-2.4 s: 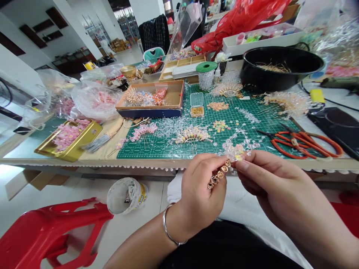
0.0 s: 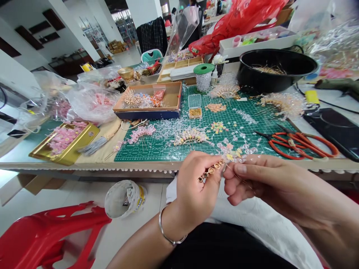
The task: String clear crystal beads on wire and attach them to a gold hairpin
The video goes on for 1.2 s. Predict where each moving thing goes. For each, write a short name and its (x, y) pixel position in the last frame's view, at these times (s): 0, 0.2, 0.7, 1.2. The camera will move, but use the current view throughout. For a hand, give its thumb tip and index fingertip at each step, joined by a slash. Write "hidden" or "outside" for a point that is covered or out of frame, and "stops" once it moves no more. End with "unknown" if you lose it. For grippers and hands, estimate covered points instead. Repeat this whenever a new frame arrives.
right hand: (233, 164)/(227, 178) (230, 164)/(226, 181) (232, 165)/(235, 177) (233, 170)/(221, 167)

